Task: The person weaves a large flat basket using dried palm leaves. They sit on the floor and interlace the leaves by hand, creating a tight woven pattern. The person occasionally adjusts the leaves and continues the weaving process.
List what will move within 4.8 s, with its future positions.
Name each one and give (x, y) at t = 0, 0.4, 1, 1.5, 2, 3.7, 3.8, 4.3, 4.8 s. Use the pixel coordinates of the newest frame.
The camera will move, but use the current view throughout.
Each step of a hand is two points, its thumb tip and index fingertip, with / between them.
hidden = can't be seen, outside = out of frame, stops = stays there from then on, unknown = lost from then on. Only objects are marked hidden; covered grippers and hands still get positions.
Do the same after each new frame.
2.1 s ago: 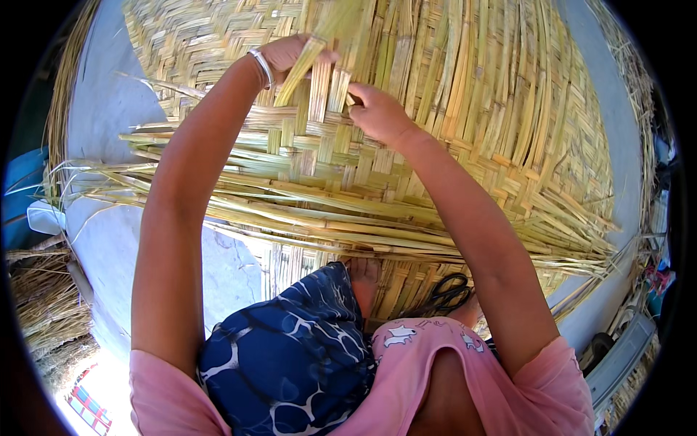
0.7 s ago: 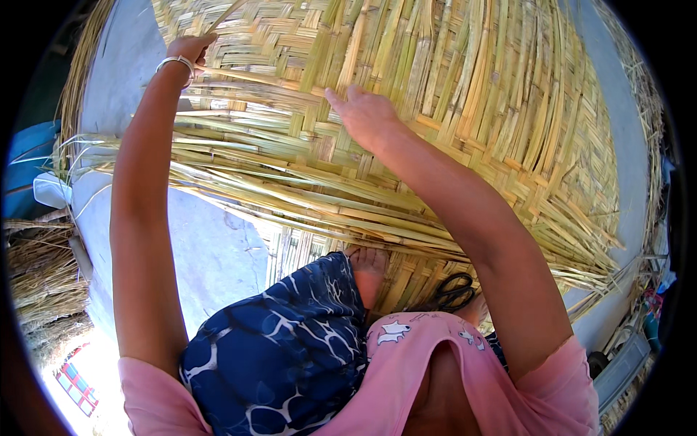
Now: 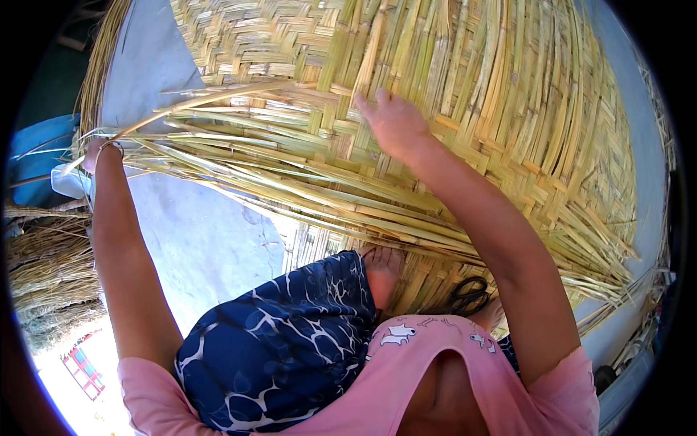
long tan palm strip: (285, 86) (288, 81) hidden hidden hidden (323, 76) stops
long yellow-green palm strip: hidden hidden (412, 211) (502, 188) (397, 162) (521, 84) (542, 122) (462, 111) (617, 146)
left hand: (107, 141)/(103, 150) (153, 90)/(131, 100) (408, 184)/(408, 176) (384, 175)/(388, 170) outside (312, 69)/(318, 69) (322, 73)/(326, 73) (420, 90)/(428, 87) (431, 60)/(423, 53)
right hand: (383, 121)/(364, 98) (432, 216)/(422, 191) (394, 230)/(389, 230) (531, 183)/(528, 177) (371, 260)/(353, 260) unknown

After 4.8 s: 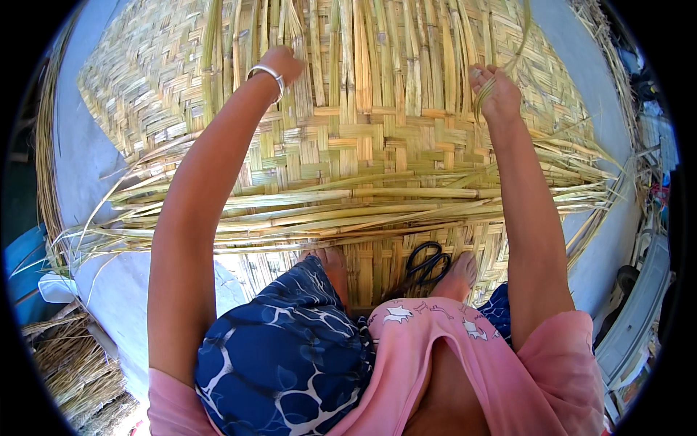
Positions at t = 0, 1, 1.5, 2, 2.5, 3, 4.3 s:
long yellow-green palm strip: (516, 54) (450, 96) (461, 117) (455, 131) (418, 99) (336, 72) (344, 82)
left hand: (294, 68)/(286, 64) (315, 71)/(299, 73) (321, 71)/(300, 65) (320, 17)/(343, 29) (274, 10)/(284, 10) (201, 89)/(200, 93) (203, 83)/(212, 82)
right hand: (487, 64)/(479, 61) (381, 49)/(380, 55) (386, 51)/(382, 54) (383, 56)/(377, 59) (360, 67)/(357, 72) (399, 80)/(407, 87) (395, 83)/(406, 86)

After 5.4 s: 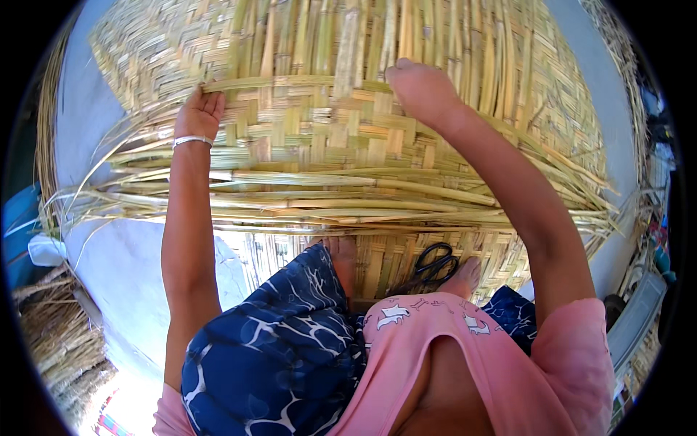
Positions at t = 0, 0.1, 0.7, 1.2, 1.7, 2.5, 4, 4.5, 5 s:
long yellow-green palm strip: (370, 86) (316, 82) (318, 93) (311, 93) (312, 96) (291, 85) (318, 86) (303, 86) (294, 87)
left hand: (197, 90)/(206, 86) (174, 93)/(185, 85) (284, 36)/(285, 31) (309, 35)/(296, 39) (296, 38)/(300, 31) (198, 91)/(199, 84) (243, 55)/(248, 51) (207, 51)/(209, 42) (179, 98)/(177, 93)
right hand: (394, 88)/(395, 84) (347, 89)/(347, 82) (312, 68)/(327, 76) (315, 70)/(323, 77) (315, 78)/(319, 69) (312, 85)/(310, 81) (256, 75)/(267, 77) (254, 84)/(258, 77) (270, 89)/(263, 82)

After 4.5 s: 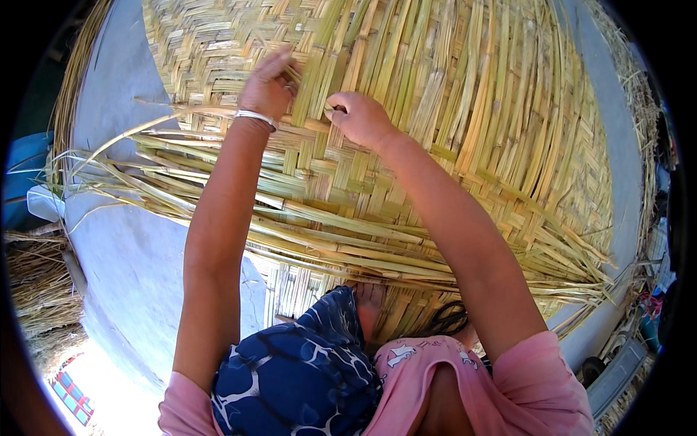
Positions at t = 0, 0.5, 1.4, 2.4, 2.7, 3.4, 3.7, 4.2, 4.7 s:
long yellow-green palm strip: (376, 129) (369, 129) (388, 134) (383, 132) (393, 135) (445, 155) stops
bundle of loose palm strips: (343, 244) (343, 244) (343, 244) (343, 244) (343, 244) (375, 248) (376, 244) (415, 182) (430, 205)
left hand: (287, 60)/(290, 50) (241, 99)/(241, 93) (313, 122)/(320, 106) (282, 98)/(281, 97) (286, 109)/(294, 96) (318, 266)/(330, 221) (304, 255)/(327, 226) (328, 181)/(339, 168) (339, 198)/(345, 177)
right hand: (329, 113)/(331, 105) (343, 123)/(336, 113) (349, 154)/(333, 135) (353, 135)/(337, 126) (359, 158)/(338, 137) (441, 300)/(441, 261) (444, 289)/(448, 255) (493, 242)/(500, 216) (516, 357)/(520, 343)

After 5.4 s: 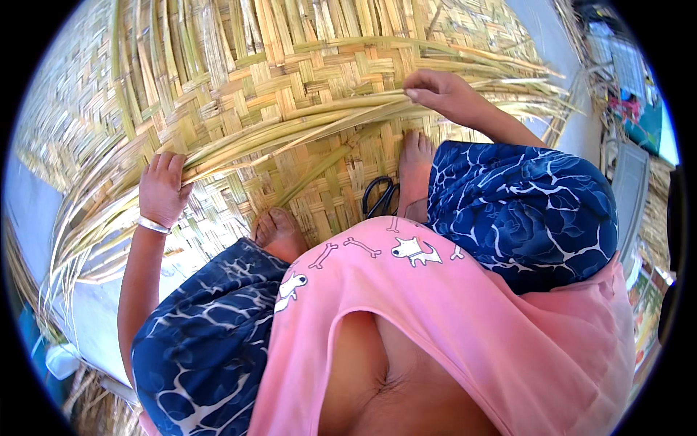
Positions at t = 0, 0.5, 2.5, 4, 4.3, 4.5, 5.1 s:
bundle of loose palm strips: (300, 125) (306, 121) (383, 115) stops
long pale tapered palm strip: hidden hidden (64, 75) (423, 45) (421, 18) (147, 53) outside
left hand: (186, 187)/(182, 160) (235, 176)/(234, 136) unknown
right hand: (409, 95)/(404, 89) (371, 145)/(357, 131) unknown

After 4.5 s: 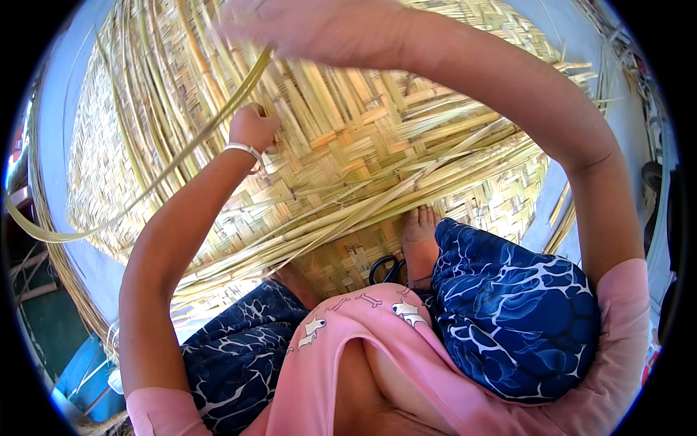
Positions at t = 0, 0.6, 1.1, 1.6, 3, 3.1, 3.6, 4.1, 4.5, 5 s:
long pale tapered palm strip: (169, 169) (159, 67) (172, 46) (175, 43) (215, 8) outside outside outside outside (378, 113)
left hand: (282, 116)/(278, 118) (273, 107)/(275, 101) (298, 94)/(301, 100) (300, 118)/(298, 112) (339, 71)/(334, 92) (338, 71)/(337, 80) (372, 88)/(360, 90) (346, 84)/(355, 81) (345, 99)/(369, 86) (342, 104)/(354, 100)
right hand: (293, 30)/(252, 3) (388, 43)/(383, 48) (350, 51)/(345, 43) (348, 45)/(344, 32) (345, 59)/(348, 59) (340, 51)/(347, 52) (347, 53)/(343, 55) (341, 36)/(334, 42) (334, 29)/(336, 39) (560, 65)/(560, 68)

